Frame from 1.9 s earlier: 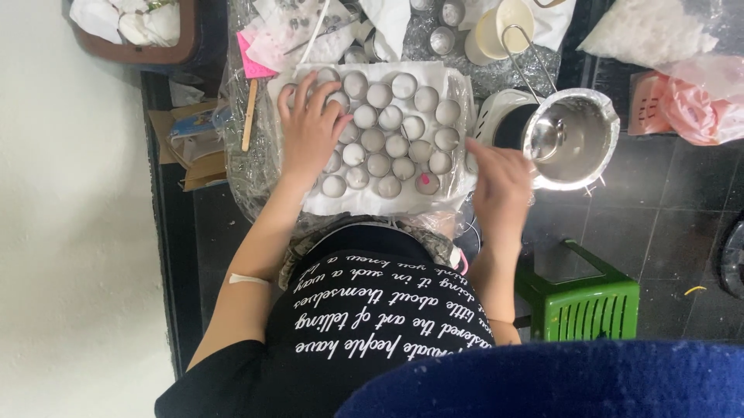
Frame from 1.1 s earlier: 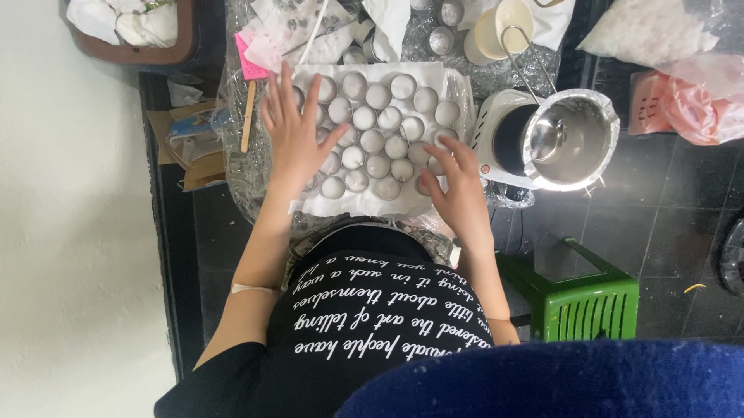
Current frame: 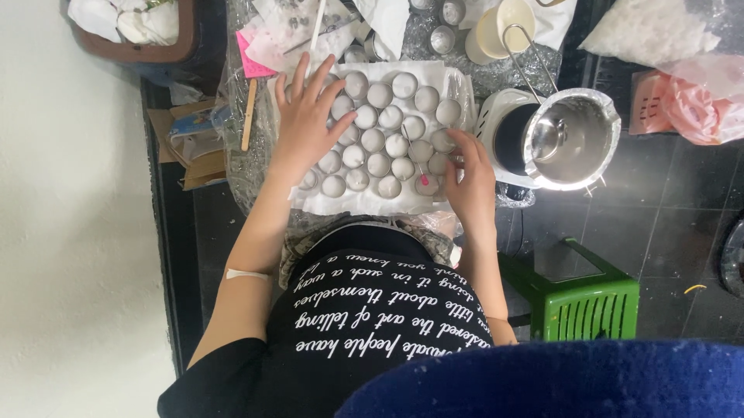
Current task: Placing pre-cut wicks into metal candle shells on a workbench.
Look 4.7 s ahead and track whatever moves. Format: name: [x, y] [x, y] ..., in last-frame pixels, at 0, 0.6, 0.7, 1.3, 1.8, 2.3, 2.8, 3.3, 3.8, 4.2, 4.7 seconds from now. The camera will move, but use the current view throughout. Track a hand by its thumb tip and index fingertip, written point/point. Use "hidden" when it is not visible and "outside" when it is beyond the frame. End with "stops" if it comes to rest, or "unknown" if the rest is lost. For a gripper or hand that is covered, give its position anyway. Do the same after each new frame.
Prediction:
metal tealight shell with white wax: [391, 117] [391, 117] [391, 117] [389, 118] [407, 138] [394, 161] [385, 161] [387, 164] [388, 170] [394, 173] [395, 175]
thin metal tool with pink end: [414, 154] [414, 154] [414, 154] [414, 154] [414, 154] [414, 154] [411, 160] [423, 181] [408, 175] [411, 179] [412, 184]
left hand: [355, 116]/[342, 87] [376, 107]/[376, 104] [380, 108]/[379, 109] [391, 120]/[387, 113] [399, 148]/[390, 140] [394, 171]/[396, 148] [391, 172]/[394, 149] [374, 169]/[390, 152] [373, 159]/[390, 158] [382, 167]/[394, 163] [387, 171]/[396, 167]
right hand: [449, 163]/[449, 131] [451, 167]/[447, 134] [451, 166]/[447, 135] [444, 161]/[449, 134] [421, 163]/[434, 139] [402, 169]/[407, 149] [412, 164]/[416, 158] [423, 181]/[429, 172] [413, 180]/[420, 177] [415, 180]/[419, 179] [415, 186]/[418, 183]

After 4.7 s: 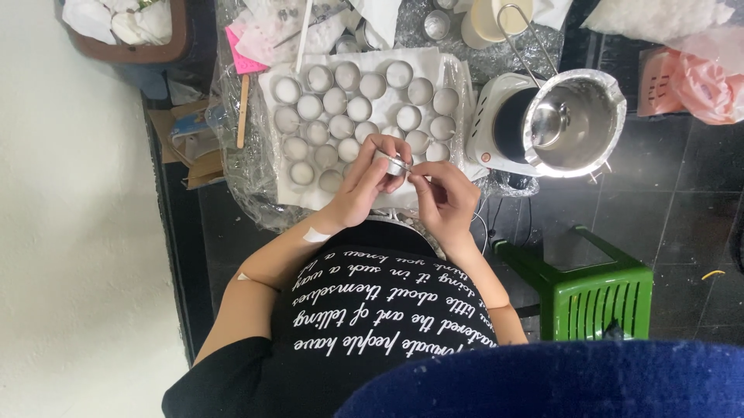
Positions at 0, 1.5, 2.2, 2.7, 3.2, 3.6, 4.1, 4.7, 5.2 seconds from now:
metal tealight shell with white wax: [391, 163] [403, 169] [408, 169] [406, 172] [407, 171] [407, 174] [405, 169] [410, 166] [495, 137]
thin metal tool with pink end: [410, 172] [418, 181] [423, 185] [426, 179] [426, 176] [427, 176] [420, 184] [439, 181] [559, 173]
left hand: [384, 159]/[393, 155] [401, 172]/[408, 163] [409, 173]/[416, 163] [415, 192]/[414, 152] [412, 193]/[419, 157] [414, 195]/[421, 159] [412, 188]/[418, 155] [405, 181]/[425, 153] [494, 163]/[499, 122]
right hand: [414, 173]/[416, 171] [425, 181]/[427, 178] [428, 184]/[429, 182] [432, 182]/[435, 180] [432, 182]/[430, 173] [434, 184]/[433, 175] [427, 190]/[425, 183] [443, 189]/[445, 178] [575, 181]/[577, 177]

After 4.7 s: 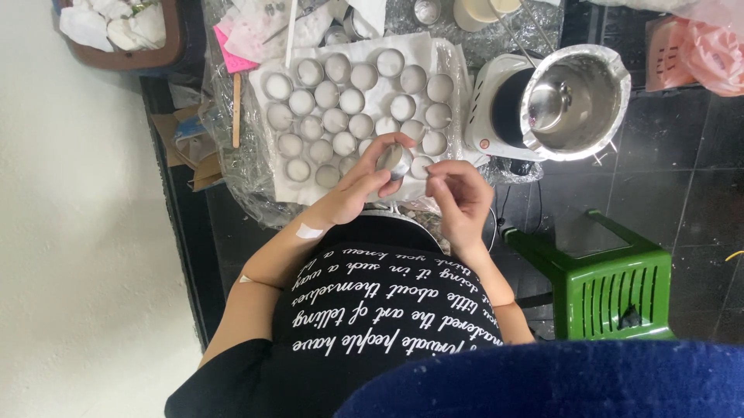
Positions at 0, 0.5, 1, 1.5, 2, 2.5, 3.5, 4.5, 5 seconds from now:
metal tealight shell with white wax: [395, 160] [484, 122] [492, 55] [491, 56] [490, 54] [503, 75] [511, 150] [364, 97] [379, 96]
thin metal tool with pink end: [428, 173] [554, 153] [562, 152] [571, 155] [569, 156] [563, 167] [524, 172] [597, 120] [598, 123]
left hand: [390, 176]/[411, 145] [486, 149]/[486, 105] [497, 78]/[495, 37] [496, 80]/[495, 36] [496, 80]/[494, 36] [515, 107]/[513, 60] [491, 139]/[528, 145] [374, 117]/[365, 79] [388, 118]/[380, 77]
right hand: [433, 181]/[434, 169] [573, 161]/[573, 156] [568, 164]/[572, 156] [578, 163]/[581, 157] [580, 168]/[582, 161] [579, 176]/[578, 169] [527, 176]/[541, 169] [585, 131]/[594, 131] [587, 121]/[592, 127]

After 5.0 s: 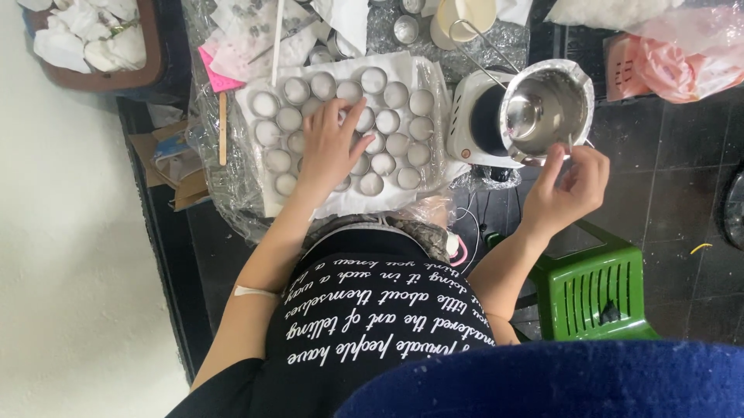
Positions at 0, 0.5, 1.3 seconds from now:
left hand: [373, 139]/[364, 101] [404, 189]/[411, 162] [313, 106]/[300, 77]
right hand: [559, 142]/[564, 148] [582, 162]/[571, 153] [392, 41]/[386, 17]

